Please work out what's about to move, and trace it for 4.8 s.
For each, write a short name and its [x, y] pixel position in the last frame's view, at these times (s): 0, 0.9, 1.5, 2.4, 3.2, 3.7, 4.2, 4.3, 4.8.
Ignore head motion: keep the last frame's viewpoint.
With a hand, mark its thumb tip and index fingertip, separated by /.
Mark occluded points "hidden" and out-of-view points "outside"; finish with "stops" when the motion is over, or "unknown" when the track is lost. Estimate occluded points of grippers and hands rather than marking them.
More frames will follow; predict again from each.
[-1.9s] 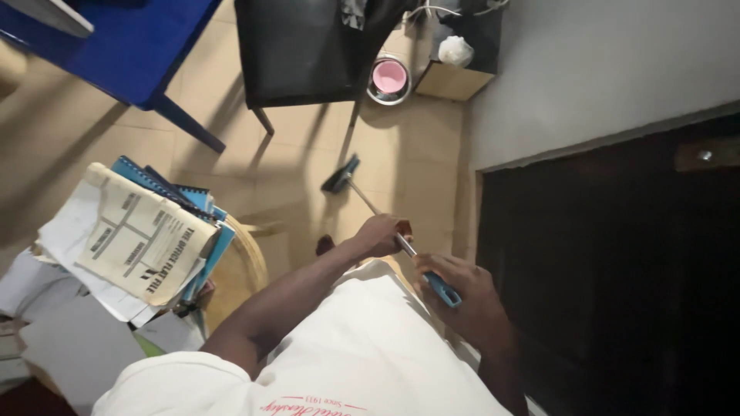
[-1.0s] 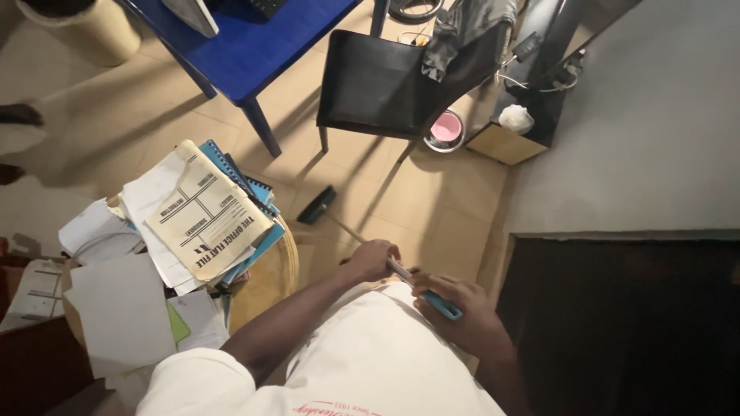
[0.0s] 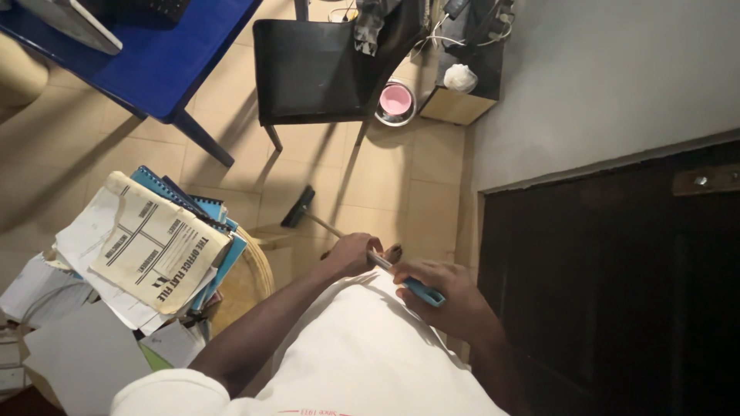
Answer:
broom with metal handle and blue grip: [343, 237] [351, 247] [389, 252] [383, 260] [343, 254] [386, 244] [386, 203] [392, 203] [419, 198]
left hand: [379, 256]/[377, 254] [391, 263]/[383, 259] [419, 271]/[418, 267] [409, 280]/[407, 277] [375, 269]/[373, 261] [411, 262]/[410, 259] [406, 215]/[396, 210] [410, 216]/[402, 210] [441, 188]/[431, 189]
right hand: [398, 294]/[395, 277] [405, 296]/[402, 283] [429, 307]/[429, 291] [418, 329]/[416, 313] [381, 314]/[380, 298] [421, 296]/[422, 286] [449, 253]/[449, 237] [463, 241]/[459, 227] [516, 216]/[511, 206]

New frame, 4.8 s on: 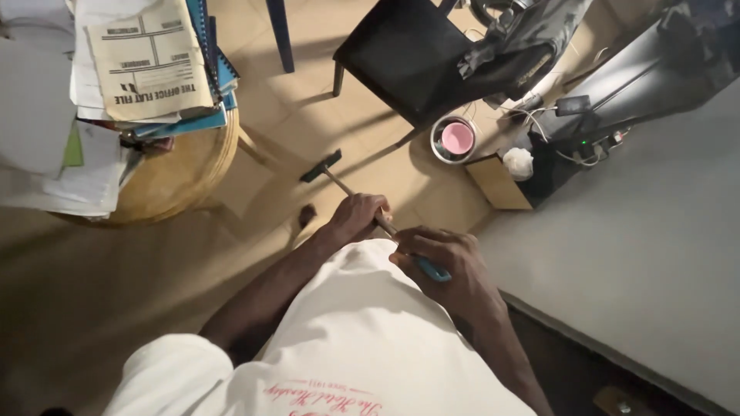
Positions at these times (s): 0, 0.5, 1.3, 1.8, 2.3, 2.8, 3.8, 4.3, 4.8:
broom with metal handle and blue grip: [357, 200] [363, 166] [399, 187] [424, 225] [435, 161] [432, 177] [436, 256] [423, 224] [381, 190]
left hand: [392, 220]/[385, 214] [386, 187]/[380, 182] [416, 194]/[409, 190] [432, 228]/[425, 226] [445, 166]/[440, 166] [445, 187]/[438, 188] [455, 257]/[439, 253] [434, 220]/[432, 213] [400, 206]/[397, 202]
right hand: [393, 263]/[399, 254] [384, 211]/[389, 199] [458, 234]/[456, 221] [506, 282]/[503, 274] [525, 208]/[519, 199] [519, 203]/[509, 195] [516, 328]/[508, 315] [508, 275]/[498, 262] [426, 264]/[418, 242]

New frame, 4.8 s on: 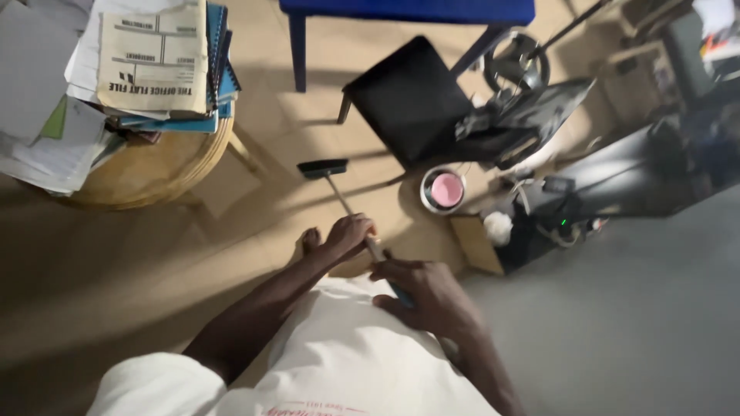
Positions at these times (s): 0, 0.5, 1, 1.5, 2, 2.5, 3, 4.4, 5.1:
broom with metal handle and blue grip: [354, 218] [344, 218] [340, 231] [369, 299] [329, 288] [326, 297] [311, 264] [472, 246] [517, 215]
left hand: [373, 237]/[372, 234] [379, 242]/[372, 238] [364, 255]/[357, 244] [384, 318]/[378, 309] [345, 300]/[341, 290] [348, 320]/[348, 309] [325, 283]/[338, 276] [419, 272]/[423, 257] [386, 271]/[382, 268]
right hand: [377, 305]/[374, 280] [373, 266]/[376, 255] [343, 300]/[353, 300] [346, 382]/[354, 377] [312, 385]/[320, 381] [309, 371]/[319, 370] [275, 315]/[308, 273] [351, 263]/[353, 265] [469, 227]/[465, 221]

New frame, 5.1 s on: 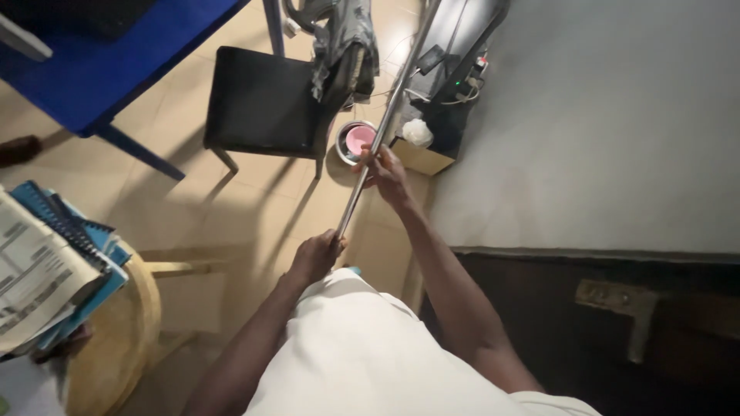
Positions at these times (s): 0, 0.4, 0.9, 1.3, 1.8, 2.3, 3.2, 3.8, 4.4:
broom with metal handle and blue grip: [390, 110] [397, 90] [394, 69] [377, 86] [363, 96] [364, 102] [374, 98] stops
left hand: [344, 243]/[340, 243] [359, 207]/[349, 205] [359, 171]/[348, 167] [364, 168]/[344, 143] [351, 158]/[338, 152] [355, 160]/[343, 153] [368, 152]/[351, 152] [371, 153]/[356, 154] [372, 155]/[358, 154]
right hand: [365, 154]/[361, 151] [355, 221]/[351, 204] [335, 240]/[356, 188] [334, 201]/[339, 187] [337, 182]/[345, 170] [348, 183]/[352, 165] [359, 176]/[363, 163] [360, 170]/[367, 163] [363, 171]/[367, 162]

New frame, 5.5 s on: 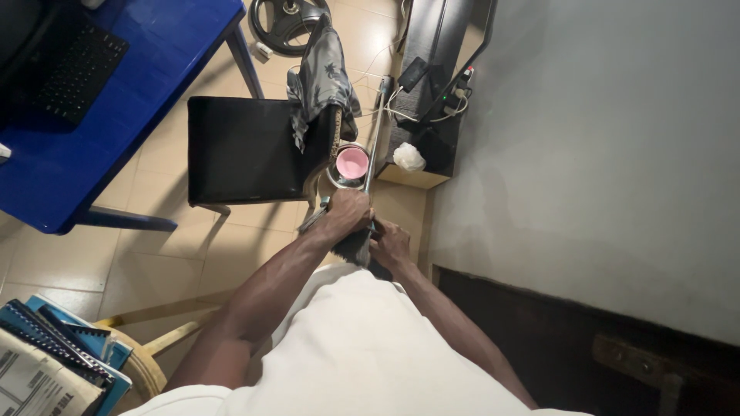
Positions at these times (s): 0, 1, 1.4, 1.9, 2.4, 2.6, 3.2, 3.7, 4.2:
broom with metal handle and blue grip: [373, 154] [375, 151] [375, 150] [375, 149] [373, 151] [371, 153] [383, 134] [403, 84] [454, 100]
left hand: [370, 209]/[360, 209] [373, 203]/[364, 202] [371, 204]/[361, 202] [372, 201]/[362, 201] [373, 202]/[362, 204] [375, 202]/[361, 203] [376, 203]/[362, 200] [370, 196]/[365, 179] [383, 205]/[384, 203]
right hand: [364, 234]/[369, 223] [369, 229]/[373, 218] [367, 229]/[370, 214] [374, 228]/[373, 213] [370, 226]/[372, 213] [370, 228]/[373, 214] [374, 239]/[375, 214] [358, 252]/[366, 221] [375, 234]/[385, 209]

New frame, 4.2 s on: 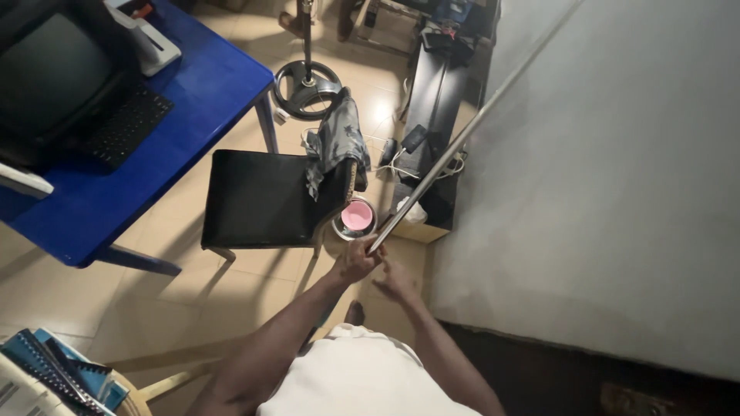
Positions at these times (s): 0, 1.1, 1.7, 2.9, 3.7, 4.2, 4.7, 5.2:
broom with metal handle and blue grip: [445, 159] [343, 327] [301, 323] [271, 329] outside outside outside outside
left hand: [380, 254]/[381, 252] [332, 327]/[337, 324] [284, 310]/[279, 303] [294, 330]/[294, 324] [366, 396]/[365, 387] [323, 396]/[320, 392] [293, 415]/[296, 410] [238, 409]/[239, 398]
right hand: [373, 284]/[383, 259] [377, 271]/[368, 261] [474, 348]/[390, 362] [354, 374]/[358, 375] outside outside outside outside

